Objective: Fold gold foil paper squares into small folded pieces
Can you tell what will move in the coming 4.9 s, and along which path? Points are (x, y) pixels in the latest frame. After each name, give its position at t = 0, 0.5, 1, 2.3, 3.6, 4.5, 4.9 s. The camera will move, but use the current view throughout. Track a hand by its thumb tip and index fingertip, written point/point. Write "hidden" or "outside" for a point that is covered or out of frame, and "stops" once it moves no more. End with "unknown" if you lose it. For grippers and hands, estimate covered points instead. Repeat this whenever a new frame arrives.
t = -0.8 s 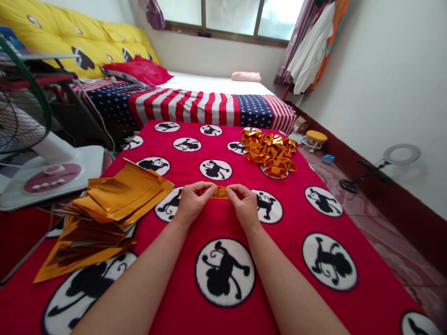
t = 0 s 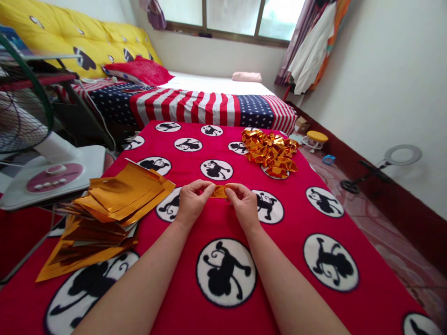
left hand: (215, 186)/(215, 189) (214, 184)/(213, 185) (215, 191)/(217, 177) (220, 194)/(224, 185) (215, 185)/(215, 186) (214, 193)/(220, 188) (210, 191)/(208, 195)
right hand: (227, 189)/(224, 187) (225, 189)/(225, 192) (237, 184)/(238, 184) (235, 185)/(234, 187) (230, 188)/(229, 187) (234, 194)/(228, 193) (233, 192)/(228, 191)

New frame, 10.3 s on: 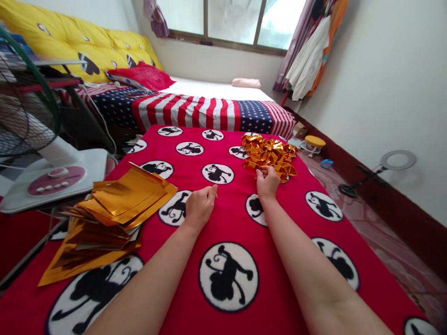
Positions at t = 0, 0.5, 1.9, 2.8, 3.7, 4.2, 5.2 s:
gold foil square with white back: (129, 192) (129, 192) (211, 188) (223, 193) (221, 189) (223, 193) (224, 194)
left hand: (216, 186)/(216, 199) (214, 187)/(212, 196) (204, 177)/(205, 176) (217, 199)/(218, 201) (215, 190)/(204, 180) (217, 189)/(214, 188) (219, 191)/(216, 190)
right hand: (259, 170)/(260, 169) (247, 175)/(248, 172) (241, 180)/(241, 174) (233, 194)/(234, 197) (235, 186)/(233, 188) (235, 188)/(234, 189) (238, 186)/(237, 190)

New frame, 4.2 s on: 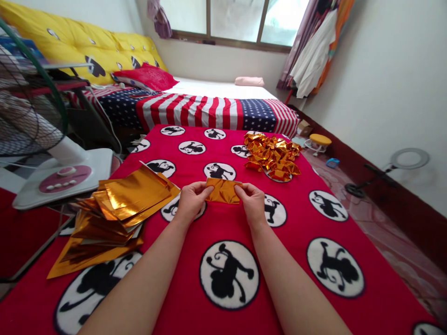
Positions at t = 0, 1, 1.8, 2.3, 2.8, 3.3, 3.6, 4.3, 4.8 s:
left hand: (217, 187)/(215, 186) (220, 189)/(217, 189) (212, 192)/(212, 192) (210, 190)/(210, 191) (210, 193)/(213, 191) (223, 197)/(223, 197) (224, 196)/(223, 196) (229, 204)/(223, 197) (226, 204)/(223, 197)
right hand: (235, 186)/(235, 187) (238, 184)/(237, 189) (235, 188)/(234, 194) (235, 188)/(234, 194) (233, 191)/(233, 196) (238, 188)/(239, 194) (239, 194)/(239, 204) (238, 203)/(239, 212) (227, 209)/(233, 207)

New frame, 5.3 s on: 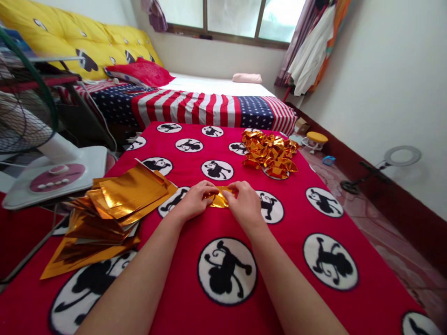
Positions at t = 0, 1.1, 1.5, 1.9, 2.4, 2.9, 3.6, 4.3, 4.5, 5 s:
gold foil square with white back: (221, 197) (217, 195) (220, 196) (218, 195) (219, 196) (220, 196) (221, 179) (225, 180) stops
left hand: (213, 199)/(222, 195) (204, 189)/(214, 188) (226, 205)/(231, 194) (212, 197)/(211, 181) (212, 197)/(201, 188) (212, 199)/(206, 197) (218, 189)/(213, 182) (220, 193)/(218, 193) (213, 189)/(212, 192) (222, 190)/(221, 193)
right hand: (224, 192)/(226, 188) (216, 206)/(234, 186) (224, 204)/(232, 187) (222, 203)/(233, 186) (226, 202)/(240, 181) (225, 203)/(241, 180) (225, 187)/(225, 191) (225, 190)/(227, 192) stops

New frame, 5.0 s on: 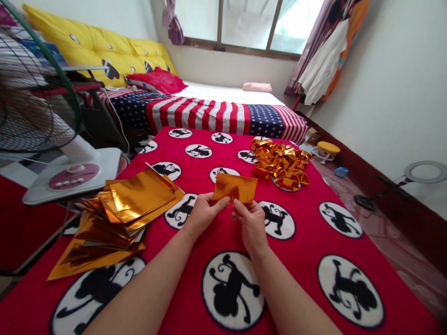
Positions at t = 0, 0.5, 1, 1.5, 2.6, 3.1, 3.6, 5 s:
gold foil square with white back: (235, 189) (236, 191) (229, 189) (223, 183) (233, 189) (238, 187) (231, 196) (232, 205)
left hand: (231, 200)/(229, 202) (230, 202)/(228, 206) (224, 199)/(219, 206) (219, 193)/(217, 199) (218, 199)/(217, 200) (216, 194)/(214, 180) (219, 200)/(221, 197) (225, 211)/(226, 208)
right hand: (236, 200)/(238, 201) (232, 202)/(246, 192) (235, 202)/(250, 186) (236, 200)/(244, 191) (236, 200)/(237, 204) (239, 201)/(240, 198) (240, 206)/(242, 191) (244, 209)/(237, 204)

